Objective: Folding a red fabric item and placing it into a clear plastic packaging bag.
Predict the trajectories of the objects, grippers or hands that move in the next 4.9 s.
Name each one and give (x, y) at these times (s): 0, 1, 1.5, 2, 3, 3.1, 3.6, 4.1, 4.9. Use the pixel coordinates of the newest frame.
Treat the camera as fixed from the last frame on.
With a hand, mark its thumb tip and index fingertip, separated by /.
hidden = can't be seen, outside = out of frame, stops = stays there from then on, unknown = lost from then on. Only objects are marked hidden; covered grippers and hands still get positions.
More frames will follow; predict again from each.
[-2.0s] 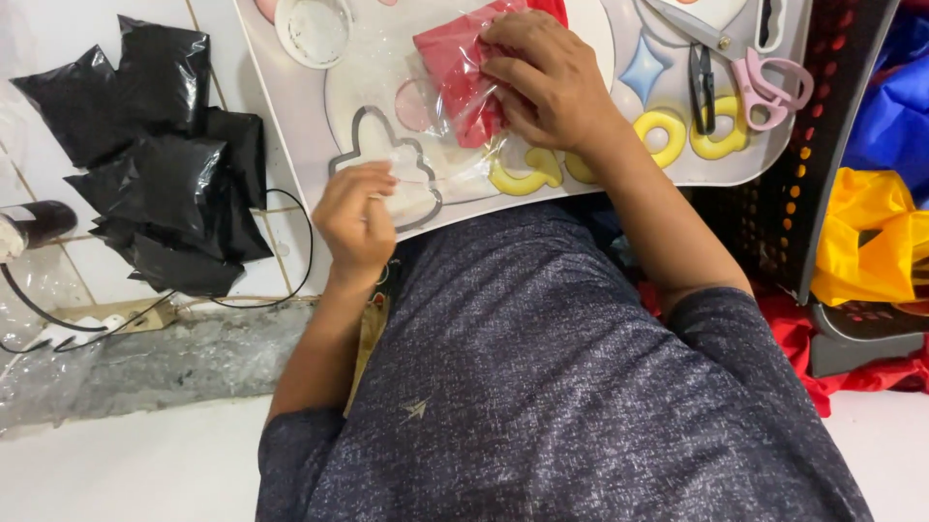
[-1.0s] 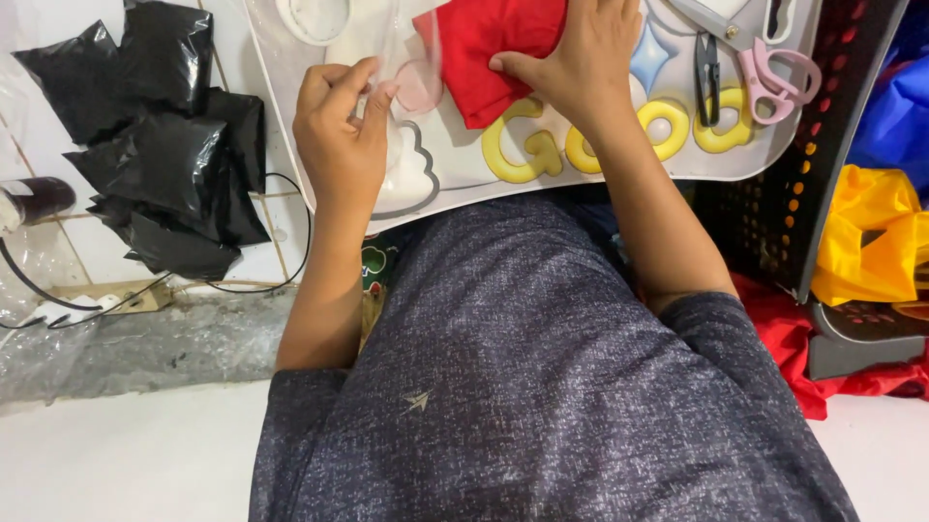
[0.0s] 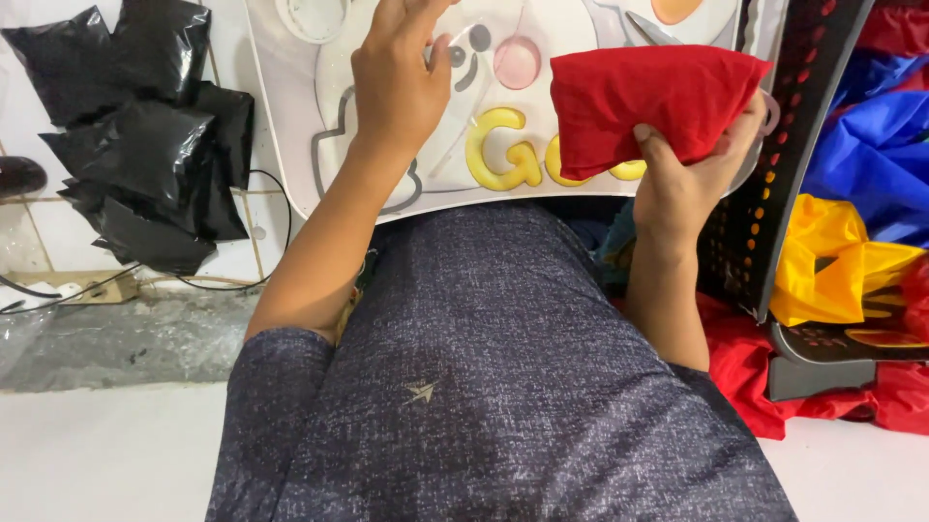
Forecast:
folded red fabric item: (650, 106) (543, 123) (530, 146) (548, 113) (533, 81) (538, 79) (548, 78) (544, 79) (572, 67)
clear plastic packaging bag: (472, 65) (504, 75) (528, 77) (531, 62) (526, 43) (527, 41) (526, 43) (533, 49) (570, 58)
left hand: (436, 43)/outside (525, 51)/(524, 49) (553, 56)/(556, 58) (514, 97)/(478, 58) (504, 86)/(484, 28) (515, 93)/(482, 23) (526, 99)/(513, 47) (534, 113)/(529, 74) (550, 134)/(535, 58)
right hand: (641, 130)/(732, 84) (544, 119)/(594, 73) (529, 130)/(546, 86) (568, 105)/(603, 68) (563, 104)/(556, 76) (569, 99)/(560, 82) (584, 95)/(568, 75) (558, 105)/(567, 79) (573, 122)/(616, 87)

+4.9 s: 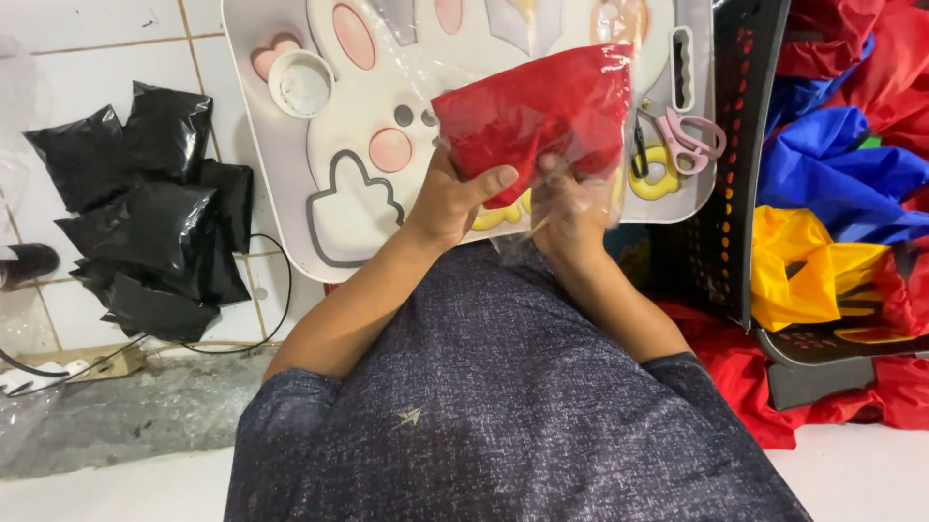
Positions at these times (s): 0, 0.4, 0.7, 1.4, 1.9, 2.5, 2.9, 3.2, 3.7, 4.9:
folded red fabric item: (533, 116) (548, 116) (550, 121) (560, 111) (563, 111) (571, 103) (571, 106) (551, 129) (491, 163) (437, 143)
clear plastic packaging bag: (530, 109) (545, 113) (550, 120) (566, 127) (568, 135) (582, 132) (583, 136) (567, 152) (523, 187) (481, 160)
left hand: (521, 174)/(500, 111) (541, 193)/(518, 118) (541, 215)/(519, 134) (547, 198)/(514, 104) (521, 172)/(474, 87) (542, 209)/(528, 146) (540, 216)/(541, 156) (415, 138)/(442, 70) (481, 181)/(491, 141) (429, 142)/(436, 115)
right hand: (541, 162)/(574, 129) (554, 144)/(565, 136) (560, 141)/(574, 130) (571, 144)/(580, 135) (586, 143)/(605, 108) (567, 150)/(598, 132) (565, 147)/(599, 124) (552, 173)/(582, 129) (500, 197)/(527, 169) (548, 235)/(506, 193)

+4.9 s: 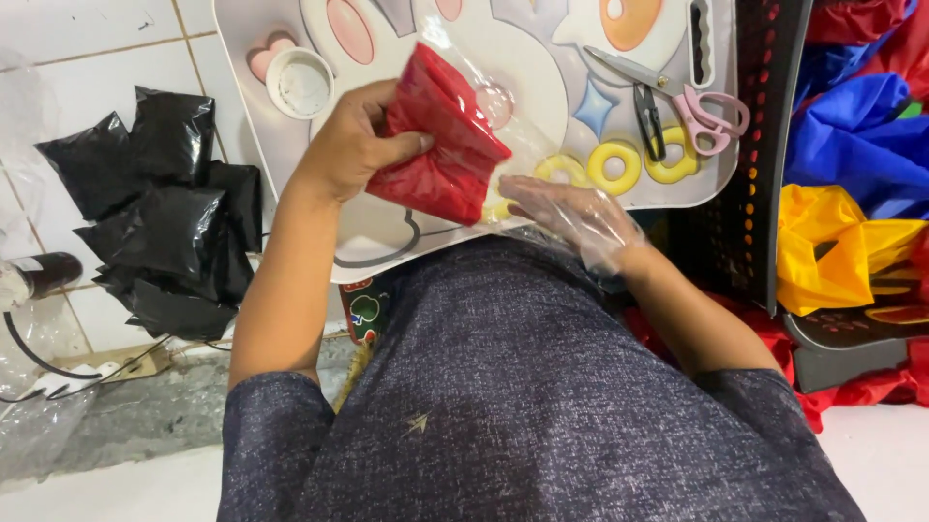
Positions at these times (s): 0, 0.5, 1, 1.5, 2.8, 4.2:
folded red fabric item: (440, 141) (392, 69) (474, 131) (484, 142) (485, 138) (489, 134)
clear plastic packaging bag: (486, 157) (395, 65) (476, 102) (481, 106) (474, 101) (485, 98)
left hand: (432, 140)/(438, 112) (374, 83)/(346, 50) (399, 138)/(384, 99) (404, 113)/(420, 112) (409, 111)/(406, 124) (499, 157)/(475, 94)
right hand: (559, 233)/(514, 188) (579, 128)/(589, 87) (517, 129)/(528, 96) (526, 122)/(535, 105) (451, 178)/(435, 125) (484, 163)/(486, 100)

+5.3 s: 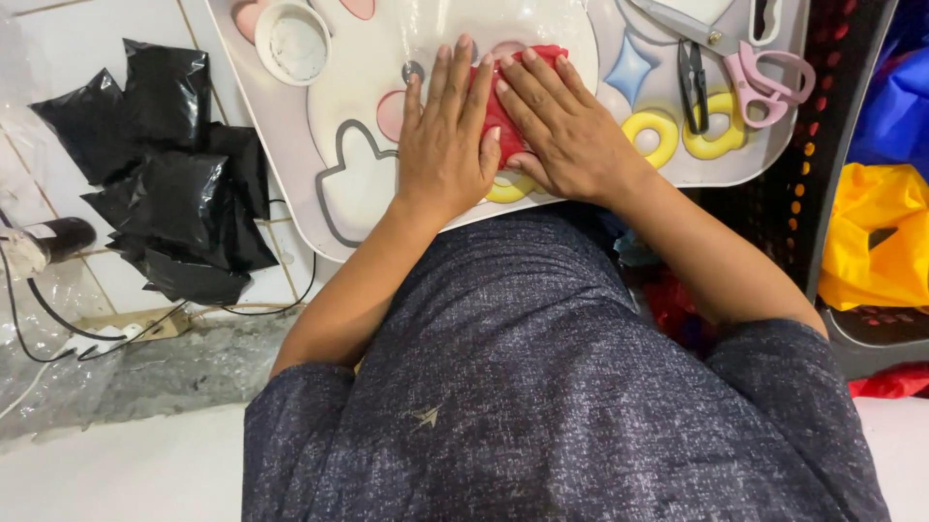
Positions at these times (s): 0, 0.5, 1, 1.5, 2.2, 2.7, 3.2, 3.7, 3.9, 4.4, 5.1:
folded red fabric item: (504, 107) (505, 108) (508, 110) (497, 110) (504, 126) (512, 115) (510, 57) (504, 36) (500, 36) (493, 35) (496, 26)
clear plastic packaging bag: (496, 75) (499, 79) (499, 82) (494, 81) (499, 94) (501, 97) (501, 56) (495, 39) (491, 38) (484, 37) (484, 26)
left hand: (496, 128)/(489, 57) (499, 126)/(483, 53) (507, 150)/(491, 67) (492, 173)/(472, 96) (445, 182)/(470, 108) (446, 155)/(446, 85) (435, 88)/(426, 88) (408, 55)/(416, 31) (409, 55)/(418, 47) (403, 51)/(403, 39) (365, 22)/(381, 25)
right hand: (504, 163)/(498, 84) (501, 162)/(496, 85) (506, 178)/(496, 100) (517, 166)/(499, 103) (540, 187)/(528, 110) (566, 131)/(556, 85) (563, 72)/(575, 62) (562, 36)/(568, 28) (562, 36)/(567, 34) (552, 34)/(574, 41) (552, 35)/(571, 36)

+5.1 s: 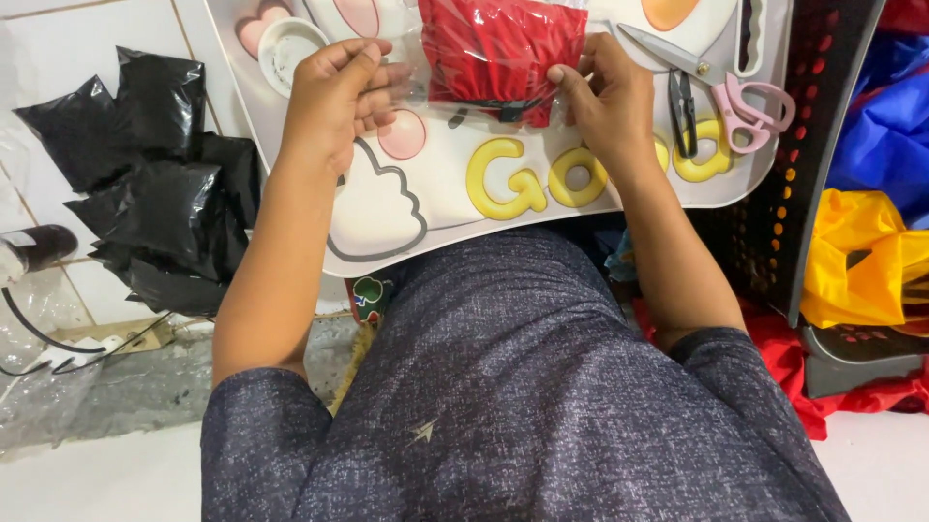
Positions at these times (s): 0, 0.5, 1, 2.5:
folded red fabric item: (501, 55) (500, 55) (499, 50) (502, 14)
clear plastic packaging bag: (489, 55) (490, 54) (486, 49) (506, 5)
left hand: (375, 47)/(390, 50) (410, 40)/(403, 55) (401, 34)/(392, 50) (487, 31)/outside
right hand: (553, 65)/(571, 67) (553, 68)/(576, 78) (555, 48)/(579, 47) (487, 49)/outside

